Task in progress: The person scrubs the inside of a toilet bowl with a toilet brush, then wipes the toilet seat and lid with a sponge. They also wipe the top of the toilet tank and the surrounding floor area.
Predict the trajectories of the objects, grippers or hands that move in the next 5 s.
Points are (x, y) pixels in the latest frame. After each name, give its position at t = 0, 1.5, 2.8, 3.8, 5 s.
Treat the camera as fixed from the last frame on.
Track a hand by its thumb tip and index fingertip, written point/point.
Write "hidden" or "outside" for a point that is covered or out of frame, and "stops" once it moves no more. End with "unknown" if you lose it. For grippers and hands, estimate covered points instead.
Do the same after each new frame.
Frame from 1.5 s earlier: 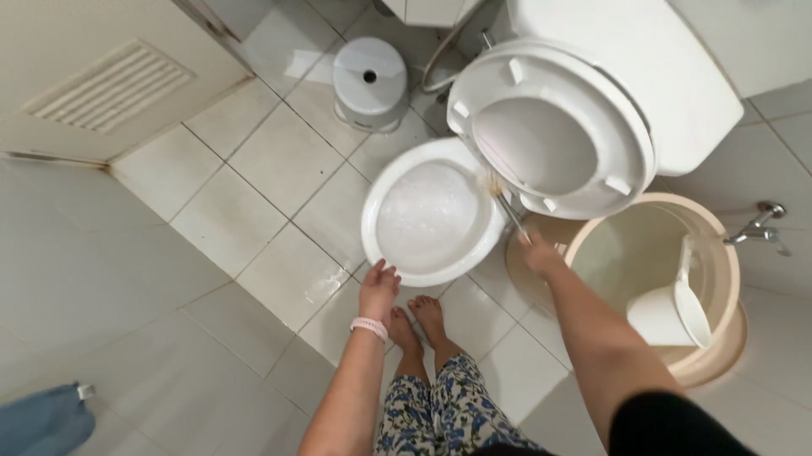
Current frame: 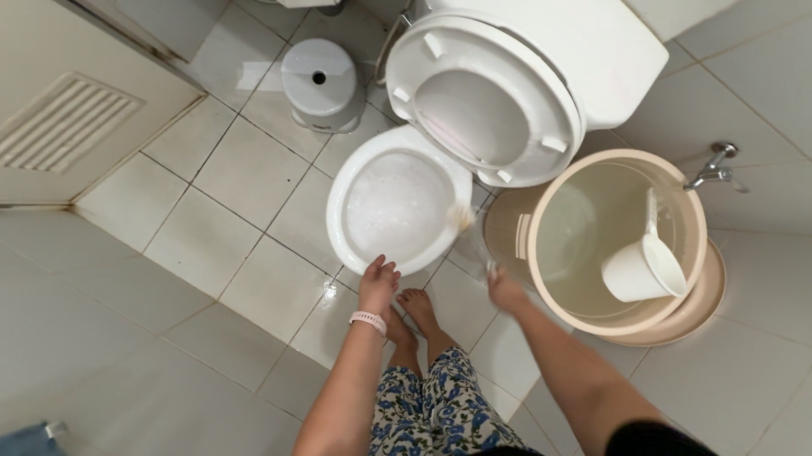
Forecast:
toilet brush with metal handle: (473, 238) (426, 294) (383, 285) (346, 274) (460, 180)
left hand: (389, 268)/(384, 258) (393, 274)/(388, 264) (339, 288)/(332, 281) (329, 309)/(322, 301) (333, 300)/(326, 293)
right hand: (489, 273)/(499, 266) (424, 298)/(409, 294) (414, 289)/(418, 279) (371, 262)/(371, 258) (477, 211)/(488, 200)

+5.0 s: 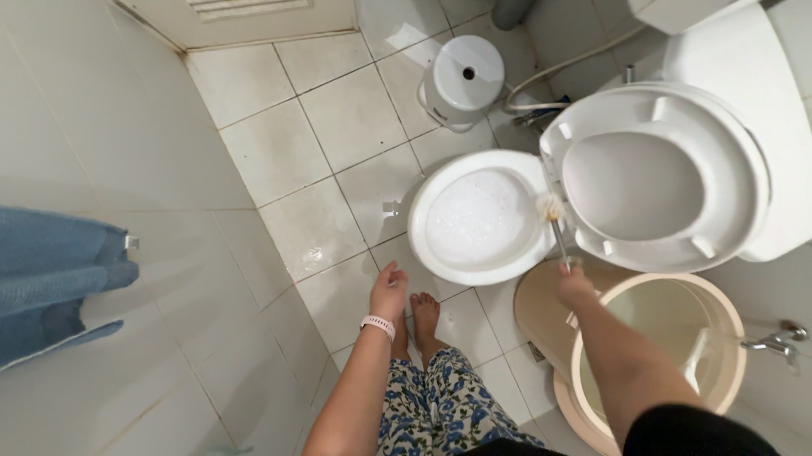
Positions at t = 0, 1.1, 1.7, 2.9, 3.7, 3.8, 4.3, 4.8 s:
toilet brush with metal handle: (557, 231) (569, 243) (585, 192) (661, 188) (657, 260) (657, 253) (671, 247) (659, 170)
left hand: (404, 275)/(395, 265) (466, 274)/(455, 261) (472, 273)/(460, 259) (494, 254)/(482, 238) (510, 188)/(502, 171) (506, 187)/(498, 171) (498, 182)/(489, 167) (500, 193)/(493, 176)
right hand: (561, 266)/(572, 261) (577, 285)/(577, 291) (592, 224)/(588, 236) (668, 246)/(669, 254) (644, 304)/(641, 310) (642, 301)/(639, 304) (651, 305)/(643, 313) (635, 227)/(626, 232)

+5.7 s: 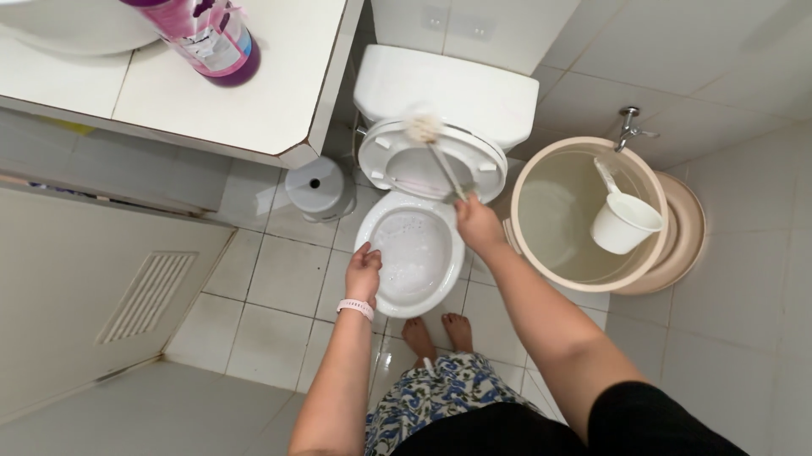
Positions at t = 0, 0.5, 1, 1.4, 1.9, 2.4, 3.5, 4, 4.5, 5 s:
toilet brush with metal handle: (440, 157) (541, 208) (506, 217) (516, 239) (503, 252) (540, 281) (484, 204) (504, 209) (473, 205) (425, 237)
white toilet seat ring: (430, 163) (430, 163) (430, 163) (430, 163) (430, 163) (480, 166) (432, 243) (422, 232) stops
left hand: (379, 253)/(370, 243) (385, 255)/(377, 245) (384, 256)/(375, 246) (381, 269)/(372, 261) (422, 244)/(413, 222) (476, 197)/(471, 153) (432, 321)/(420, 311) (428, 297)/(418, 282) (422, 299)/(411, 284) (416, 300)/(403, 286)
right hand: (460, 202)/(465, 202) (546, 251)/(552, 250) (509, 256)/(515, 255) (527, 275)/(534, 280) (524, 284)/(531, 286) (560, 319)/(566, 321) (510, 221)/(513, 218) (533, 227)/(538, 229) (498, 222)/(506, 218) (450, 242)/(453, 243)

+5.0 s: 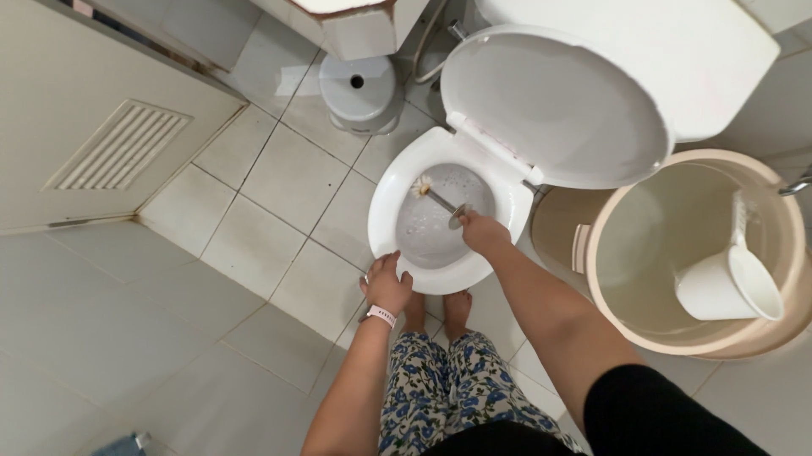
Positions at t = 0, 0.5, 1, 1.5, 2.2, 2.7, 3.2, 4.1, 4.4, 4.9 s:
toilet brush with metal handle: (440, 200) (440, 173) (458, 156) (445, 149) (401, 256) (538, 217) (548, 236) (514, 220) (448, 259) (519, 225)
left hand: (406, 273)/(396, 251) (400, 266)/(390, 246) (385, 270)/(375, 250) (388, 270)/(377, 251) (392, 269)/(381, 250) (400, 270)/(389, 249) (404, 273)/(394, 252) (403, 284)/(392, 264) (405, 282)/(394, 262) (396, 304)/(382, 285)
right hand: (468, 218)/(470, 218) (463, 208)/(466, 209) (474, 201)/(478, 202) (465, 186)/(468, 188) (437, 268)/(441, 261) (550, 255)/(557, 251) (538, 275)/(540, 277) (543, 251)/(551, 246) (461, 294)/(465, 295) (540, 260)/(550, 257)

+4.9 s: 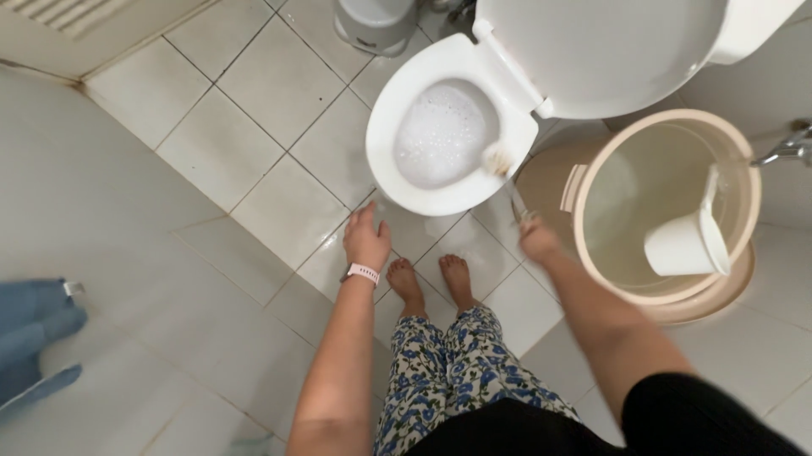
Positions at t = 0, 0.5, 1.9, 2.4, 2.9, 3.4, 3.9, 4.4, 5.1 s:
toilet brush with metal handle: (510, 186) (409, 187) (494, 78) (510, 91) (554, 158) (637, 39) (548, 54) (584, 120) (533, 231)
white toilet lid: (599, 46) (599, 46) (599, 46) (599, 46) (599, 46) (599, 46) (599, 46) (599, 46) (531, 68)
left hand: (385, 225)/(372, 205) (389, 230)/(377, 209) (398, 216)/(385, 195) (398, 211)/(385, 191) (410, 202)/(400, 179) (428, 172)/(419, 143) (422, 159)/(413, 133) (586, 20)/outside (547, 76)/(544, 59)
right hand: (524, 222)/(531, 223) (442, 211)/(448, 204) (508, 116)/(516, 114) (519, 130)/(527, 131) (550, 196)/(550, 203) (622, 120)/(627, 120) (572, 93)/(581, 96) (604, 170)/(609, 171) (583, 257)/(584, 261)

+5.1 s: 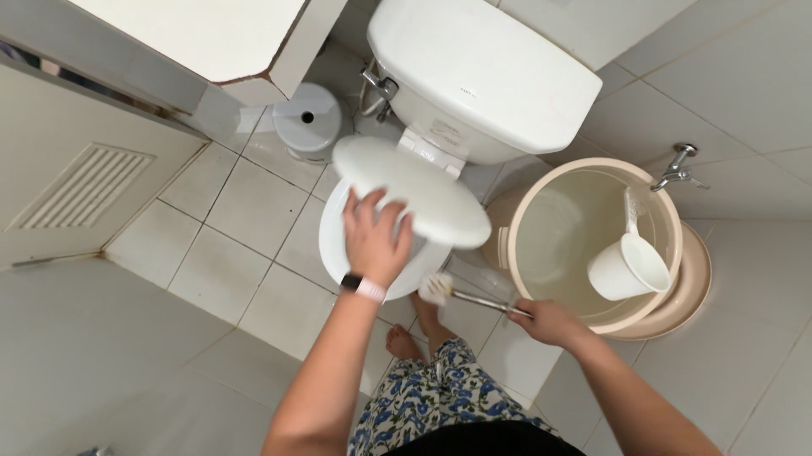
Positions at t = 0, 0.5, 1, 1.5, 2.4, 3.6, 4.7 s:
toilet brush with metal handle: (469, 298) (488, 190) (452, 175) (442, 164) (476, 242) (469, 266) (468, 236)
white toilet lid: (412, 191) (385, 218) (388, 229) stops
purple cleaner bottle with orange cap: hidden hidden hidden hidden hidden (401, 206) (400, 189)
left hand: (408, 218)/(402, 206) (361, 296)/(350, 275) (371, 294)/(355, 279) (364, 286)/(350, 272) unknown
right hand: (512, 314)/(519, 312) (521, 222)/(521, 210) (477, 190)/(477, 182) (467, 183)/(469, 184) (489, 282)/(485, 291) (486, 302)/(481, 312) (488, 271)/(489, 273)

